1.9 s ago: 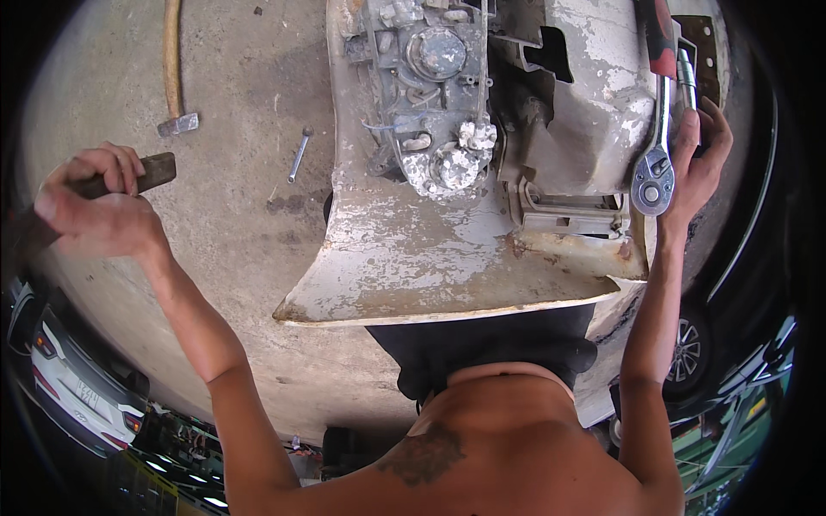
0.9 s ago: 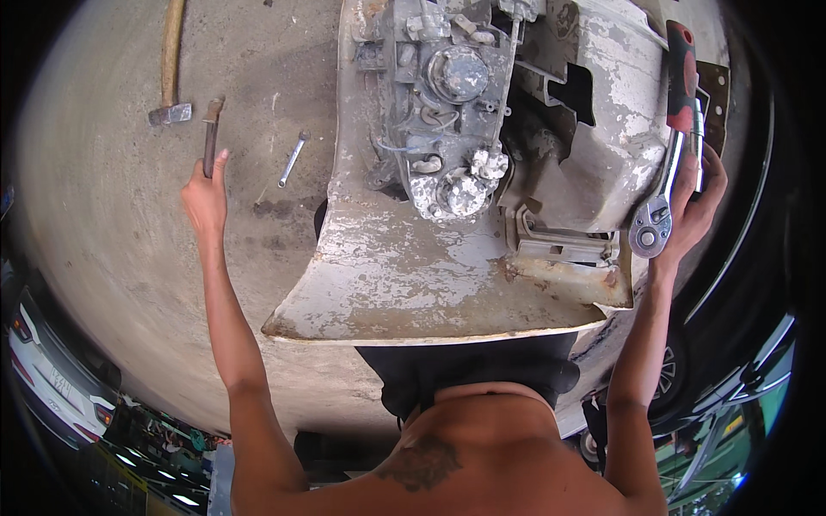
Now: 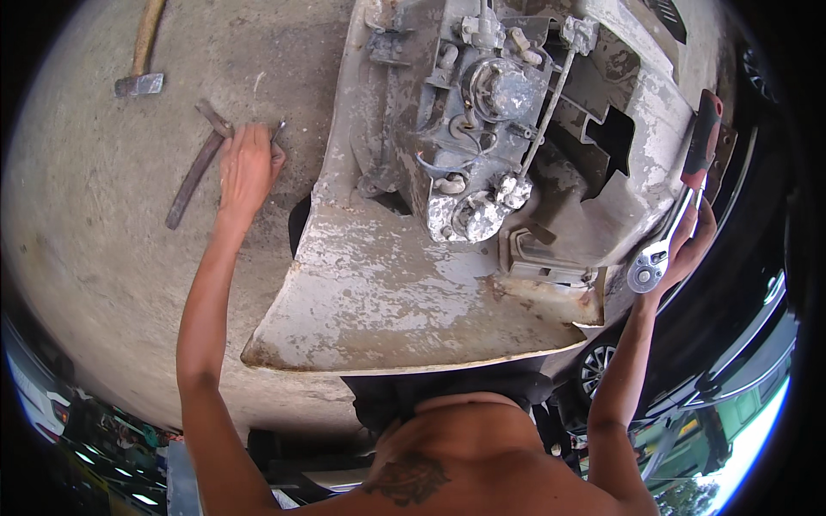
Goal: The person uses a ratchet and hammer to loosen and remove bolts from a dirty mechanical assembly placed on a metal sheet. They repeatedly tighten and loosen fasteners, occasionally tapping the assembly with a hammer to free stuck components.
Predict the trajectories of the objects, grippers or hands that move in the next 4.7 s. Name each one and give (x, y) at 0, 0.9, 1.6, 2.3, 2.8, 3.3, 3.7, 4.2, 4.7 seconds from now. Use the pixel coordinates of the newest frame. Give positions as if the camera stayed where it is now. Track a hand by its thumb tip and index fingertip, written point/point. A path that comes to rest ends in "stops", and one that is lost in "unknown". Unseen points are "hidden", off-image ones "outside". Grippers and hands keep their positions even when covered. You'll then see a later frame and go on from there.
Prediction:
small silver wrench: (276, 135) (365, 51) (364, 50) (345, 45) (362, 48) (368, 53) stops
left hand: (272, 145)/(263, 133) (354, 49)/(371, 32) (349, 52)/(367, 32) (321, 46)/(336, 25) (346, 42)/(357, 21) (346, 42)/(364, 23) stops

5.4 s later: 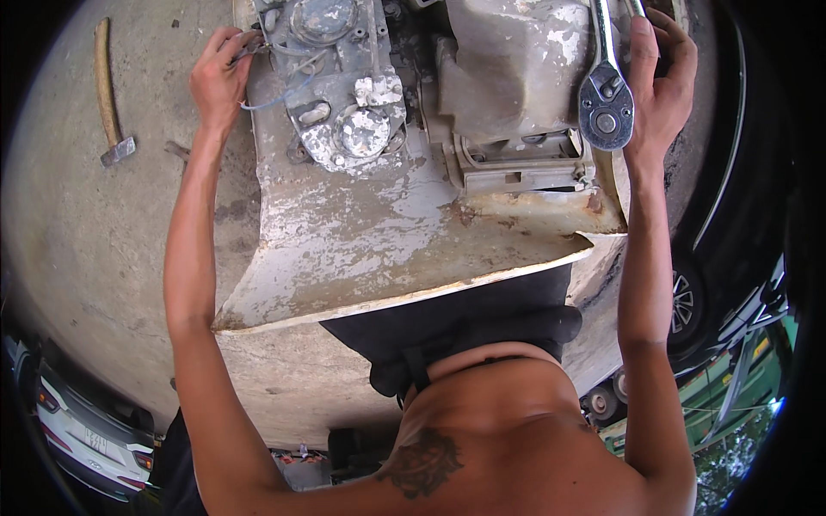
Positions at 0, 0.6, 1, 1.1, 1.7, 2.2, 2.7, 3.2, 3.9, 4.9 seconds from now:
small silver wrench: (244, 53) (247, 78) (249, 93) (253, 91) (247, 71) (198, 65) hidden hidden hidden hidden
left hand: (249, 53)/(254, 32) (250, 45)/(261, 54) (255, 38)/(266, 42) (260, 36)/(268, 42) (238, 40)/(251, 47) (234, 26)/(278, 26) (270, 50)/(281, 34) (270, 49)/(282, 57) (254, 46)/(274, 53) (268, 34)/(276, 46)
right hand: (644, 25)/(649, 15) (665, 36)/(671, 24) (670, 28)/(674, 20) (687, 21)/(693, 8) (234, 66)/(210, 64) (198, 52)/(195, 50) (208, 45)/(228, 20) (225, 58)/(227, 44) (214, 47)/(220, 29) outside

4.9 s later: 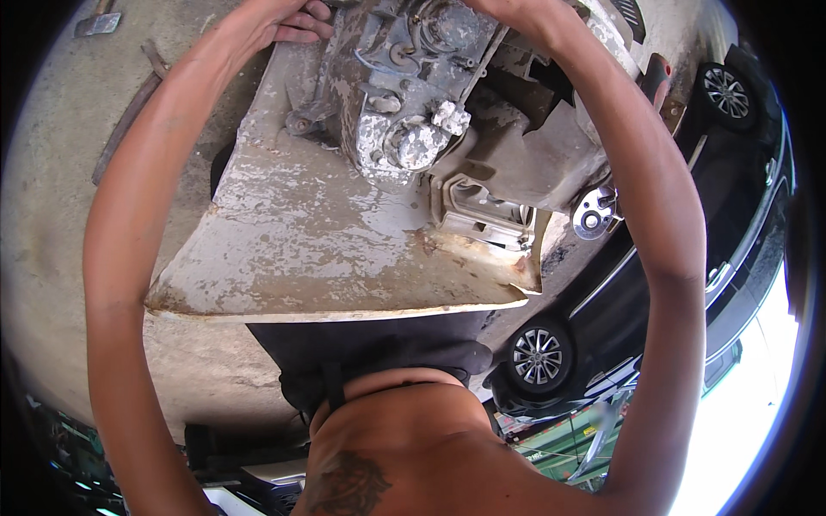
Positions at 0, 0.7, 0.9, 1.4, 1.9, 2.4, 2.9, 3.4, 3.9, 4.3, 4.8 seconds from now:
left hand: outside/(326, 1) outside outside/(315, 1) outside/(309, 1) outside outside outside outside outside stops

